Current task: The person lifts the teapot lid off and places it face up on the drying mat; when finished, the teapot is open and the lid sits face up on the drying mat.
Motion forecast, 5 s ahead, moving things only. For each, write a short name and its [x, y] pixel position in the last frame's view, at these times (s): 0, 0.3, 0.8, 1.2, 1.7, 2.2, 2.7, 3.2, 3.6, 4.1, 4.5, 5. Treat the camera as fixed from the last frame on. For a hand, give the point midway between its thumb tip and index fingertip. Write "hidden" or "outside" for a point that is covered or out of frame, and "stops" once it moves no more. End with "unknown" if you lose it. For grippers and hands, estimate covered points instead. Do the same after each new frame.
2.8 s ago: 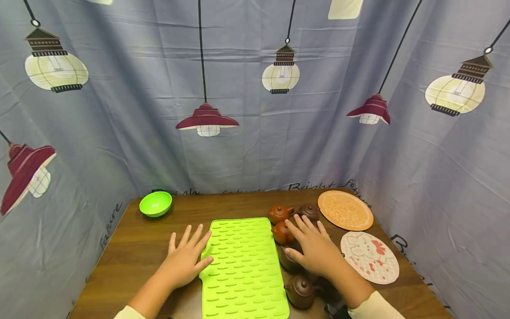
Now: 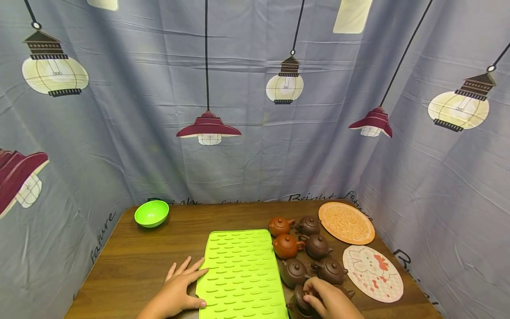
dark brown clay teapot lid: [304, 298] [296, 291] [283, 286] [275, 284] [257, 285] [236, 299] [226, 310] stops
right hand: [309, 299] [305, 295] [294, 286] [283, 282] [263, 284] [244, 299] [238, 312] [233, 315] [238, 314] [240, 310] [254, 300] [278, 283]

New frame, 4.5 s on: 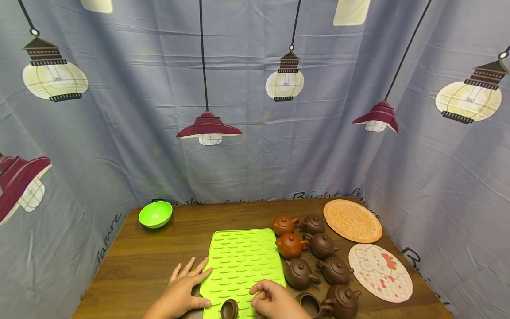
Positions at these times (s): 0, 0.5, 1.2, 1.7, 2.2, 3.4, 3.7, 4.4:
dark brown clay teapot lid: [346, 295] [346, 295] [346, 295] [346, 295] [346, 295] [344, 296] [341, 294] [329, 286]
right hand: [256, 301] [281, 284] [324, 280] [340, 285] [347, 289] [350, 297] [351, 294] [339, 289]

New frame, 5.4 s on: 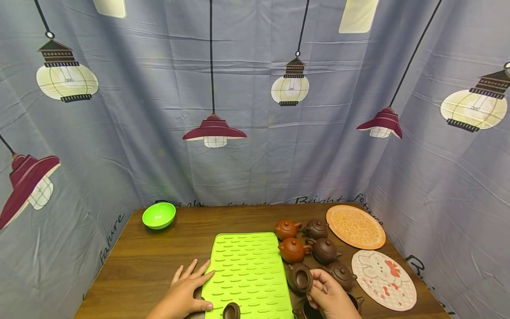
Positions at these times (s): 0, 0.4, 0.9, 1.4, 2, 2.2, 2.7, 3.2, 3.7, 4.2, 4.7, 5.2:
dark brown clay teapot lid: [302, 279] [288, 283] [267, 295] [257, 306] [256, 312] [257, 311] stops
right hand: [310, 283] [293, 284] [276, 296] [266, 309] [268, 316] [268, 317] [275, 317] [279, 302] [290, 275] [299, 266] [304, 269] [308, 274]

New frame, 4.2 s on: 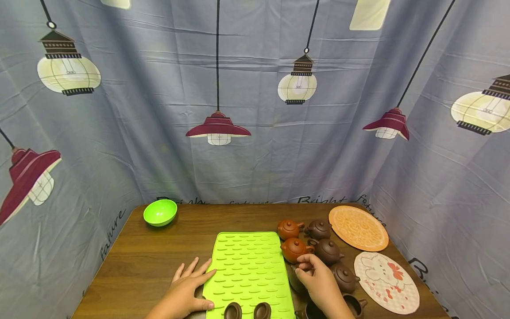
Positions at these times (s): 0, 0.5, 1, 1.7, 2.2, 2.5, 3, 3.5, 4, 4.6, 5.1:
small dark brown clay teapot lid: [304, 271] [304, 271] [303, 272] [302, 271] [295, 269] [284, 268] [269, 268] [251, 270] [238, 273] [234, 280] [229, 284]
right hand: [301, 267] [306, 270] [310, 275] [311, 271] [302, 270] [292, 271] [275, 269] [256, 272] [244, 275] [241, 282] [237, 286]

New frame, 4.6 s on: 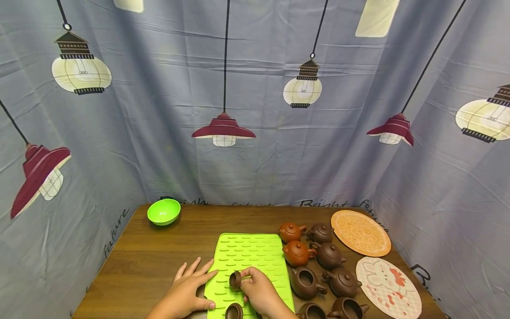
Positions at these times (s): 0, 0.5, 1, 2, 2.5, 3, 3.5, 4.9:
right hand: [243, 283] [238, 287] [241, 287] [254, 283] [263, 275] [289, 266] [313, 265] [351, 271]

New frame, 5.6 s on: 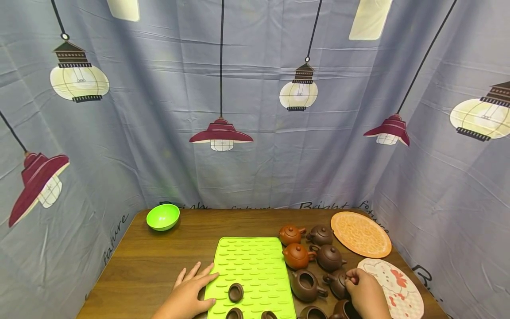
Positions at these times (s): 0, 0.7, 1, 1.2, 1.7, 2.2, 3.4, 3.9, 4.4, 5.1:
small dark brown clay teapot lid: [345, 280] [344, 278] [337, 273] [333, 271] [322, 263] [304, 265] [264, 278] [255, 288] stops
right hand: [353, 281] [352, 277] [346, 275] [342, 273] [330, 267] [308, 265] [270, 281] [263, 291] [265, 292] [270, 285]

